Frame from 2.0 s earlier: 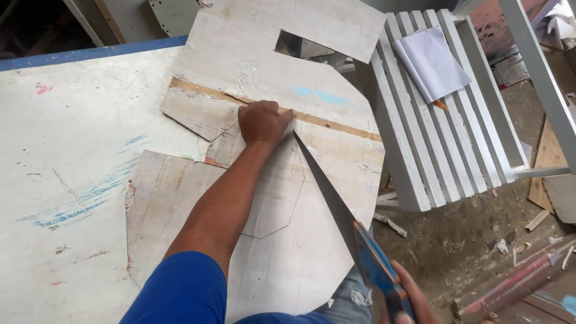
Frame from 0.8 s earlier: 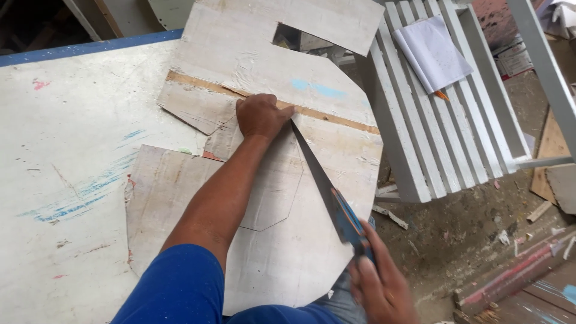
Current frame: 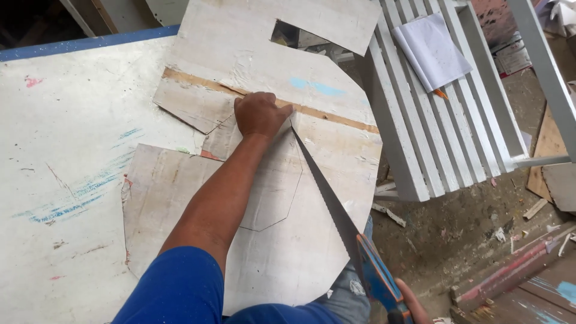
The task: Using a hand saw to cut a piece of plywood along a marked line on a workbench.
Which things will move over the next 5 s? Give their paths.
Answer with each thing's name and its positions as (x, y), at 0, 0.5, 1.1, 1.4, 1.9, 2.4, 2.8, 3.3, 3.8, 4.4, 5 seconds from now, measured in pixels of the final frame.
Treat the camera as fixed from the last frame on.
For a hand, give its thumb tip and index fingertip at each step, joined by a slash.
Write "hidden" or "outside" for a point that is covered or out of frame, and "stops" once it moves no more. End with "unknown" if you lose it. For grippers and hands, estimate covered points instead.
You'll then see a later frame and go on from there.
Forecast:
hand saw with blue and orange handle: (360, 247) (358, 247) (338, 208) (340, 201) (337, 199) (336, 210) (339, 209) (334, 209) (337, 206) (331, 209) (335, 219)

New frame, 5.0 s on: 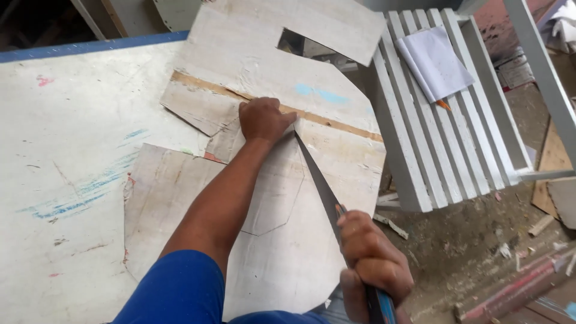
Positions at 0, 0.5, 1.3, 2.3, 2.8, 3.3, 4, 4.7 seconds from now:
hand saw with blue and orange handle: (337, 216) (326, 198) (327, 192) (337, 222) (342, 233) (339, 230) (326, 195) (334, 232)
right hand: (345, 264)/(355, 269) (329, 246)/(343, 254) (330, 242)/(340, 249) (337, 277)/(351, 281) (351, 298)/(350, 303) (356, 284)/(346, 296) (325, 243)/(336, 246) (346, 277)/(339, 302)

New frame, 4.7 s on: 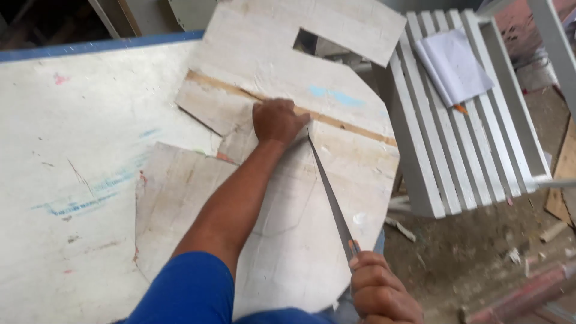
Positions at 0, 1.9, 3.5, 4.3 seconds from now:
hand saw with blue and orange handle: (351, 248) hidden (364, 249) (355, 234)

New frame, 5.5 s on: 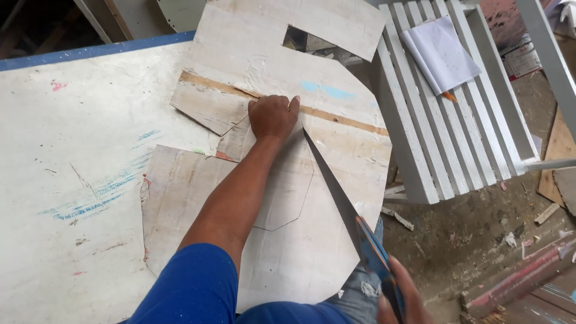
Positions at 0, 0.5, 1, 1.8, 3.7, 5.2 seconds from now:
hand saw with blue and orange handle: (361, 233) hidden hidden (349, 211) (368, 249) (340, 196)
left hand: (295, 97)/(284, 113) (294, 99)/(284, 114) (294, 97)/(284, 111) (306, 110)/(286, 114) (298, 110)/(284, 117) (300, 109)/(285, 114)

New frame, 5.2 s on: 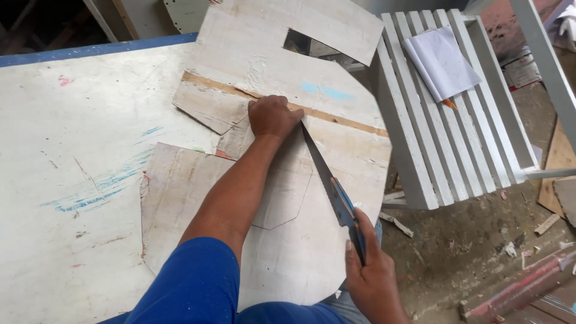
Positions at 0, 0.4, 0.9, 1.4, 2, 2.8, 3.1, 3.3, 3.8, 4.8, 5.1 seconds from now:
hand saw with blue and orange handle: (337, 196) (344, 207) (351, 225) (354, 231) (358, 237) (347, 209) (352, 227) (337, 203) (334, 196) (338, 186) (338, 184)
right hand: (348, 247)/(358, 210) (362, 270)/(372, 234) (369, 284)/(380, 251) unknown

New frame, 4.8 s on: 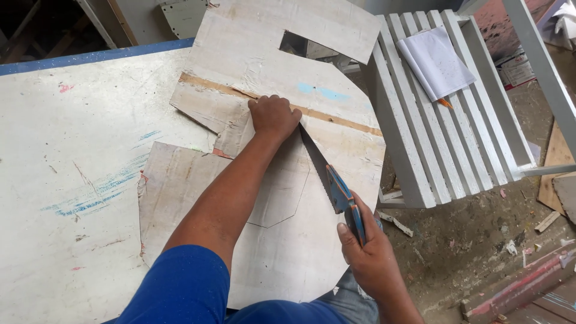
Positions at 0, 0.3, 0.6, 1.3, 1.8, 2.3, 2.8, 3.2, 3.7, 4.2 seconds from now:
hand saw with blue and orange handle: (334, 184) (334, 182) (334, 182) (336, 200) (355, 237) (366, 263) (362, 265) (335, 209) (338, 212) (356, 240)
left hand: (294, 109)/(284, 115) (289, 110)/(290, 117) (293, 107)/(286, 114) (303, 113)/(288, 118) (302, 113)/(288, 117) (304, 113)/(289, 118) (304, 115)/(287, 118) stops
right hand: (342, 226)/(349, 195) (341, 226)/(350, 192) (343, 224)/(349, 192) (357, 248)/(354, 219) (375, 273)/(369, 247) (377, 284)/(371, 258) (385, 317)/(384, 288) (356, 260)/(355, 230) (358, 262)/(354, 233) (388, 299)/(383, 271)

